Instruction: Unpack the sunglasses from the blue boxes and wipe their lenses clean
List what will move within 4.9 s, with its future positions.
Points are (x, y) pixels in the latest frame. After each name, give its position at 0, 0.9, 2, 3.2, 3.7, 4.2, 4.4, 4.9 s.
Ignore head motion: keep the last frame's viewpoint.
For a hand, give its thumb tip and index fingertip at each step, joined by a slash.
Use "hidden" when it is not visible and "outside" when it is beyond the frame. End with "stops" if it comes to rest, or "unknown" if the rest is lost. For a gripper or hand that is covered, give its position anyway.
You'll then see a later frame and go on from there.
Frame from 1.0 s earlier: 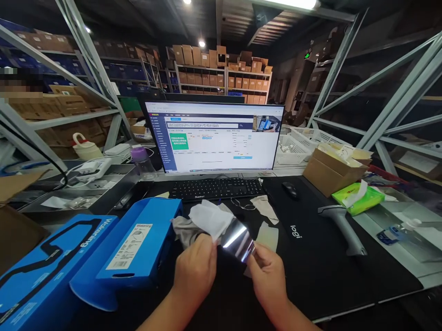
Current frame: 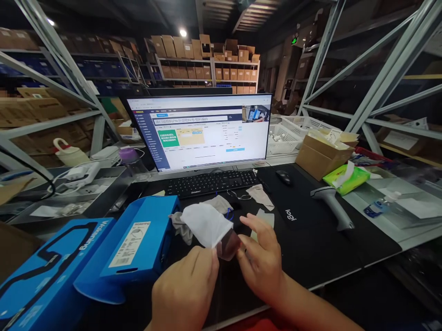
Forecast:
white lens sleeve: (206, 223) (259, 183) (281, 197) (246, 236) (233, 245) (232, 241) (229, 244) (240, 234)
gray drawstring pouch: (200, 213) (200, 213) (223, 216) (206, 212) (205, 211) (199, 211) (198, 212) (198, 217)
left hand: (215, 254)/(212, 272) (215, 189)/(211, 201) (219, 219)/(225, 215) (212, 239)/(223, 214) (205, 244)/(222, 218) (208, 247)/(220, 212) (203, 247)/(217, 212) (216, 247)/(226, 218)
right hand: (242, 242)/(233, 239) (270, 195)/(267, 189) (291, 206)/(288, 195) (246, 242)/(240, 238) (246, 243)/(238, 243) (244, 239)/(233, 239) (246, 236)/(231, 236) (245, 238)/(236, 228)

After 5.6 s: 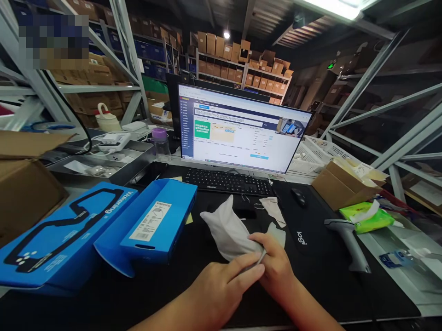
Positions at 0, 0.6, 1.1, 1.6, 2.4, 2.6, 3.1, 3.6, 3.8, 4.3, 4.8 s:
gray drawstring pouch: (231, 234) (236, 234) (241, 221) (230, 216) (236, 222) (233, 214) (242, 196) (222, 227) (229, 235) (225, 226) (227, 213)
left hand: (237, 281)/(260, 269) (221, 266)/(222, 278) (220, 228)/(221, 234) (227, 228)/(231, 228) (232, 254)/(244, 248) (234, 255)/(245, 253) (236, 257)/(249, 253) (227, 250)/(240, 240) (226, 250)/(228, 243) (229, 257)/(227, 234) (218, 249)/(225, 240)
right hand: (255, 251)/(246, 245) (274, 257)/(269, 255) (294, 218)/(292, 214) (240, 231)/(234, 204) (248, 234)/(248, 223) (244, 221)/(245, 216) (242, 198)/(241, 193) (239, 224)/(229, 226) (243, 244)/(223, 233) (239, 225)/(233, 217) (275, 214)/(271, 207)

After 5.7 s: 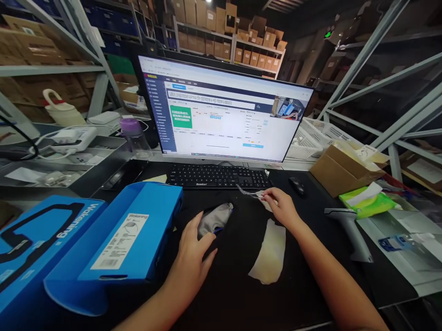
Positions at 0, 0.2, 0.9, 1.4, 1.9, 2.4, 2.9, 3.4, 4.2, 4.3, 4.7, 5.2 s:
gray drawstring pouch: (215, 220) (215, 220) (215, 220) (215, 220) (215, 220) (225, 230) (224, 226) (226, 222) hidden hidden hidden hidden
black glasses case: (216, 226) (218, 231) (219, 226) (220, 226) (217, 229) (221, 225) (221, 218) (222, 214) hidden hidden hidden hidden
clear eyeglass insert frame: (250, 192) (240, 211) hidden hidden hidden hidden hidden hidden hidden hidden hidden hidden
yellow sunglass lens: (270, 254) (270, 254) (270, 254) (269, 255) (252, 242) (240, 262) (240, 263) (236, 260) (227, 234) (229, 235) (209, 217) (217, 218)
white lens sleeve: (270, 254) (270, 254) (270, 254) (269, 255) (252, 242) (240, 262) (241, 264) (237, 261) (229, 235) (231, 236) (211, 218) (220, 220)
left hand: (209, 244)/(214, 243) (208, 247)/(217, 242) (209, 242)/(212, 230) (229, 260)/(234, 252) (206, 227)/(202, 227) (204, 223)/(208, 226) (211, 213)/(209, 217) (222, 223)/(212, 220) (225, 237)/(222, 222) (219, 235)/(214, 225) (198, 219)/(186, 213) (203, 224)/(192, 216)
right hand: (266, 196)/(263, 198) (261, 198)/(258, 201) (240, 206)/(238, 206) (280, 244)/(267, 238) (266, 229)/(254, 228) (250, 244)/(238, 245) (248, 244)/(238, 246) (246, 243)/(237, 244) (241, 238)/(229, 216) (244, 246)/(235, 203) (254, 214)/(248, 205) (250, 225)/(241, 203)

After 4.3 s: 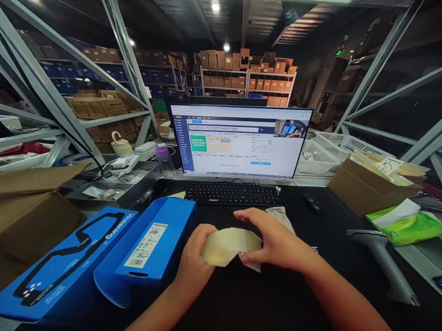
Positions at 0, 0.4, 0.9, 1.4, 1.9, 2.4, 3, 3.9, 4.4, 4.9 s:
yellow sunglass lens: (231, 246) (215, 228) (221, 229) (221, 238) (239, 220) (237, 224) (297, 185) (255, 218) (237, 205) (242, 207)
white lens sleeve: (231, 246) (215, 228) (221, 229) (225, 237) (242, 219) (235, 224) (243, 240) (232, 247) stops
left hand: (222, 245)/(218, 235) (204, 228)/(196, 223) (209, 234)/(201, 226) (214, 247)/(208, 234) (203, 231)/(206, 230) (209, 230)/(210, 232) (216, 259)/(221, 266) (236, 222)/(239, 198) (225, 210)/(225, 198) (229, 213)/(229, 201)
right hand: (243, 257)/(236, 215) (252, 226)/(247, 217) (249, 236)/(240, 214) (246, 243)/(240, 222) (270, 224)/(267, 187) (265, 231)/(261, 191) (316, 203)/(323, 171) (264, 228)/(263, 197) (280, 216)/(283, 212) (274, 203)/(277, 200)

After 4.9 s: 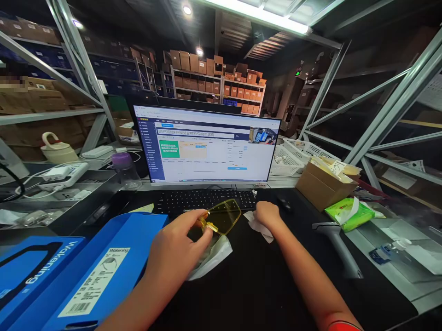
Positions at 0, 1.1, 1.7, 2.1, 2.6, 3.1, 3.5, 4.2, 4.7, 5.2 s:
yellow sunglass lens: (220, 218) (224, 218) (235, 226) (234, 219) (222, 262) (220, 258) (219, 252) (219, 253) (233, 252) (228, 260)
white wiping tissue: (258, 226) (227, 248) (246, 234) (232, 236) (240, 272) (233, 269) (228, 280) (228, 277) (255, 272) (239, 254)
left hand: (206, 226)/(207, 212) (206, 230)/(208, 223) (222, 238)/(226, 221) (222, 234)/(228, 214) (214, 259)/(228, 266) (209, 244)/(219, 237) (215, 244)/(224, 242) (214, 244)/(225, 240) (221, 240)/(226, 235) (216, 240)/(225, 235)
right hand: (251, 208)/(254, 204) (231, 247)/(228, 251) (249, 209)/(260, 224) (231, 226)/(256, 233) (227, 267)/(253, 251) (233, 263)/(252, 256) (222, 265)/(243, 253) (224, 265)/(246, 251) (245, 265)/(269, 247) (241, 257)/(259, 257)

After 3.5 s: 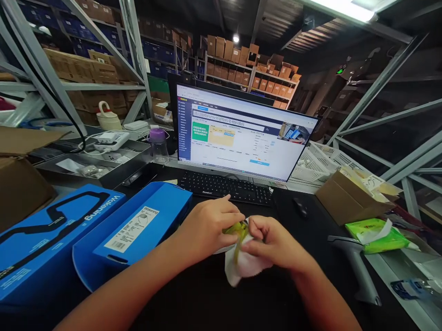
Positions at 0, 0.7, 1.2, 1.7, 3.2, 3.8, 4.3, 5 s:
yellow sunglass lens: (239, 234) (239, 235) (253, 238) (248, 244) (240, 231) (244, 210) (234, 189) (255, 210)
white wiping tissue: (242, 262) (245, 260) (272, 262) (256, 243) (248, 263) (267, 213) (257, 217) (270, 219)
left hand: (236, 227)/(245, 227) (236, 226)/(247, 225) (243, 224)/(248, 221) (239, 223)/(249, 221) (239, 228)/(248, 227) (237, 219)/(239, 218) (227, 201)/(229, 195) (242, 219)/(243, 207)
right hand: (240, 247)/(262, 242) (243, 247)/(266, 240) (265, 253)/(290, 243) (259, 245)/(278, 250) (241, 250)/(268, 243) (280, 193)/(285, 208) (268, 221)/(284, 234) (252, 223)/(270, 240)

